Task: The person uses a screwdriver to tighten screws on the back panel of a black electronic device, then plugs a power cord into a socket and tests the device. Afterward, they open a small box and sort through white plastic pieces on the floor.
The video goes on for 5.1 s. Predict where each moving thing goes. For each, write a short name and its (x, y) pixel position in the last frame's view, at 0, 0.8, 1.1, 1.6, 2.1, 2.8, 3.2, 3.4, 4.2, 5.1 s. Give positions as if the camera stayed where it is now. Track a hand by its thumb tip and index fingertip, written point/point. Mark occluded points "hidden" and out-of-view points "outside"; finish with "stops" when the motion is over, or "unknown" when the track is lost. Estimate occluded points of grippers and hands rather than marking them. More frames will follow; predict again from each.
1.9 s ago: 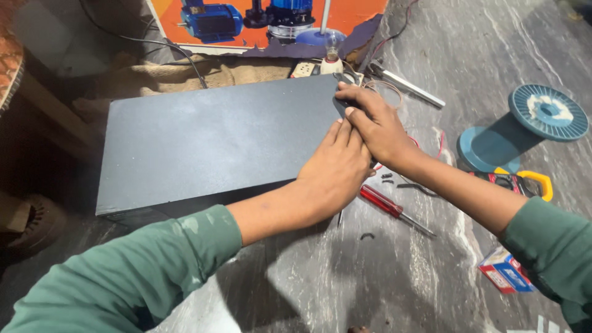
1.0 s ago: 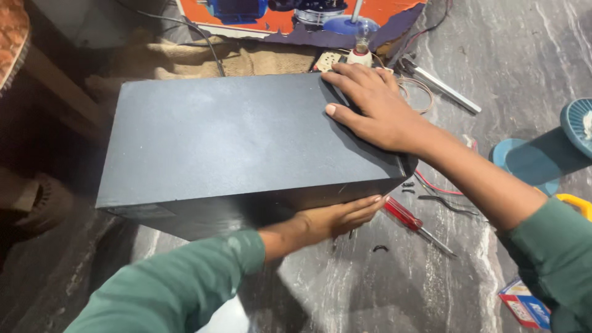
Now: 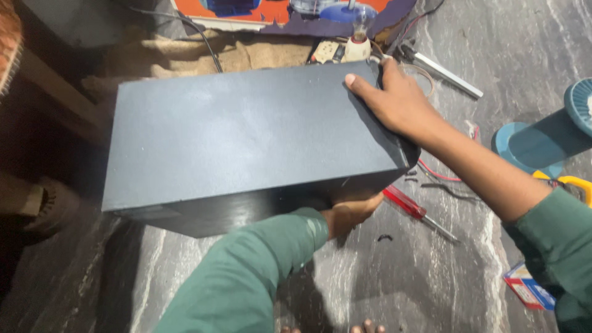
left hand: (357, 201)/(370, 186) (355, 216)/(362, 199) (355, 221)/(359, 201) (352, 224)/(353, 210) (346, 236)/(343, 224) (338, 238)/(333, 234) (365, 263)/(371, 256) (411, 308)/(417, 294) outside outside
right hand: (350, 81)/(380, 74) (354, 83)/(385, 79) (353, 82)/(385, 81) (351, 84)/(384, 82) (346, 87)/(381, 79) (350, 98)/(363, 94) (400, 246)/(406, 231) outside/(467, 319) outside outside

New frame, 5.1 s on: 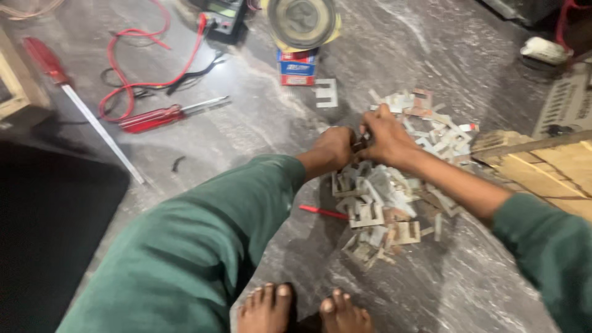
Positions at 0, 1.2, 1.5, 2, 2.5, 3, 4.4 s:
small round speaker: (302, 19) (302, 19) (302, 19) (299, 17) outside (369, 34) (365, 39)
tan E-shaped metal plate: hidden (285, 164) (297, 153) stops
left hand: (357, 160)/(350, 151) (288, 150)/(290, 145) (289, 141)/(293, 116) (318, 73)/(280, 41) (303, 82)/(286, 39) (293, 91)/(284, 48) (281, 70)/(278, 74)
right hand: (361, 155)/(367, 130) (362, 149)/(359, 138) (337, 49)/(358, 23) (276, 51)/outside (363, 10)/outside (340, 47)/(389, 6) (319, 58)/(315, 57)

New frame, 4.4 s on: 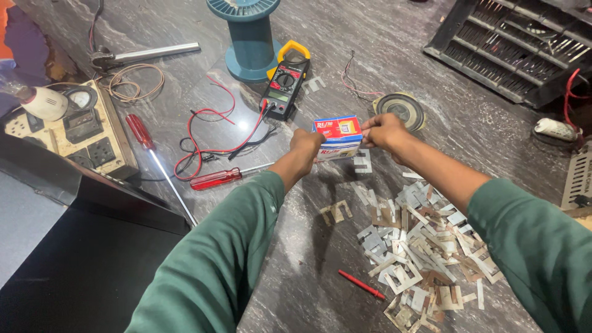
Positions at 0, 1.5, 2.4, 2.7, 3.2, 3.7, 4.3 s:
small red and blue box: (338, 136) (335, 134) (330, 140) (308, 138) (299, 140) (296, 144) (296, 144)
left hand: (323, 138)/(320, 141) (324, 142)/(314, 148) (312, 168)/(324, 136) (299, 162)/(301, 137) (288, 163)/(288, 138) (334, 235)/(352, 219) (333, 229)/(345, 205)
right hand: (360, 129)/(356, 128) (346, 163)/(332, 144) (370, 205)/(344, 167) (372, 176)/(389, 139) (387, 168)/(400, 175) (409, 215)/(402, 203) (391, 238)/(375, 219)

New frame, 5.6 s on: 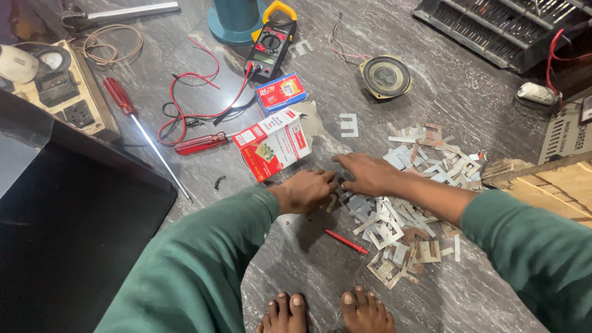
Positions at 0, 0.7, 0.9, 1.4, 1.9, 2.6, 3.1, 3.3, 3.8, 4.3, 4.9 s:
red and white open carton: (275, 143) (268, 147) (273, 155) (286, 180) (346, 145) (345, 109) (349, 123) (350, 123) (349, 120) (349, 114) (344, 100)
silver E-shaped metal plate: (349, 125) (349, 125) (349, 125) (349, 125) (349, 125) (349, 125) (349, 125) (349, 125) (349, 125) (350, 151) (344, 152)
left hand: (323, 199)/(332, 184) (303, 141)/(296, 116) (296, 138)/(290, 119) (291, 161)/(284, 151) (329, 117)/(320, 114) (329, 104)/(324, 86) (329, 113)/(326, 97) (331, 113)/(331, 94) (323, 104)/(333, 86) (334, 91)/(329, 75) (320, 84)/(320, 68)
right hand: (346, 186)/(338, 157) (346, 211)/(328, 194) (354, 204)/(344, 193) (379, 185)/(365, 176) (381, 187)/(375, 186) (377, 120)/(375, 115) (366, 107)/(362, 104) (368, 102)/(366, 97) (383, 116)/(372, 103) (377, 167)/(358, 146) (357, 169)/(354, 154)

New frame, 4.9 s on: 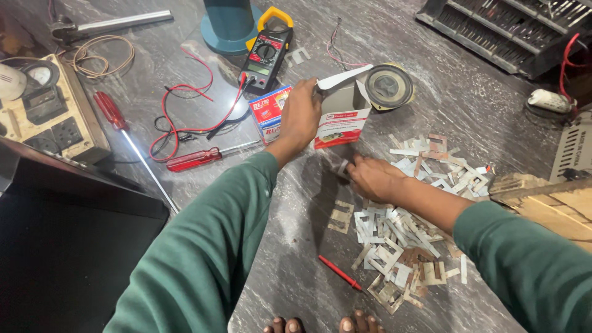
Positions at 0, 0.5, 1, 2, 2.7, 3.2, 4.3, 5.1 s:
red and white open carton: (342, 113) (344, 116) (346, 120) (349, 148) (348, 128) (346, 129) (343, 135) (344, 136)
silver E-shaped metal plate: (343, 168) (348, 181) (350, 191) hidden (360, 153) (348, 133) (345, 126) hidden
left hand: (316, 97)/(317, 80) (322, 98)/(320, 83) (323, 99)/(321, 95) (321, 141)/(329, 136) (328, 113)/(331, 110) (331, 102)/(328, 108) (336, 107)/(334, 115) (334, 124)/(331, 108)
right hand: (358, 184)/(354, 168) (364, 195)/(354, 170) (368, 202)/(359, 187) (357, 199)/(356, 189) (377, 148)/(368, 148) (364, 132)/(361, 128) (355, 121)/(361, 116) (364, 131)/(359, 126)

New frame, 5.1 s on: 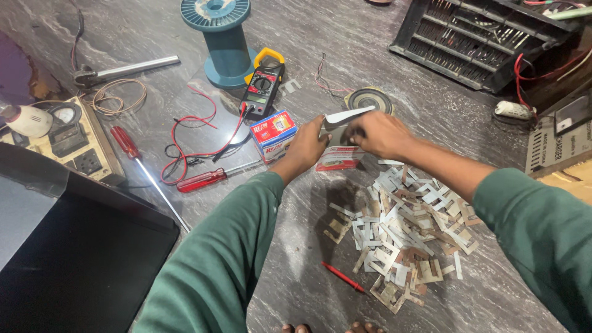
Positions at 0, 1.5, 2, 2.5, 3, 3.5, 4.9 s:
red and white open carton: (339, 145) (348, 142) (347, 141) (349, 151) (350, 150) (349, 149) (349, 157)
beige E-shaped metal plate: hidden (362, 198) (359, 177) (348, 147) (349, 141) (351, 143) (346, 144)
left hand: (329, 135)/(325, 121) (328, 124)/(327, 124) (328, 128)/(328, 125) (331, 134)/(332, 127) (339, 146)/(326, 130) (334, 139)/(327, 131) (334, 138)/(328, 137)
right hand: (357, 138)/(352, 135) (357, 195)/(359, 190) (351, 159)/(349, 161) (359, 134)/(354, 134) (365, 135)/(359, 141) (366, 138)/(365, 131) (358, 146)/(362, 142)

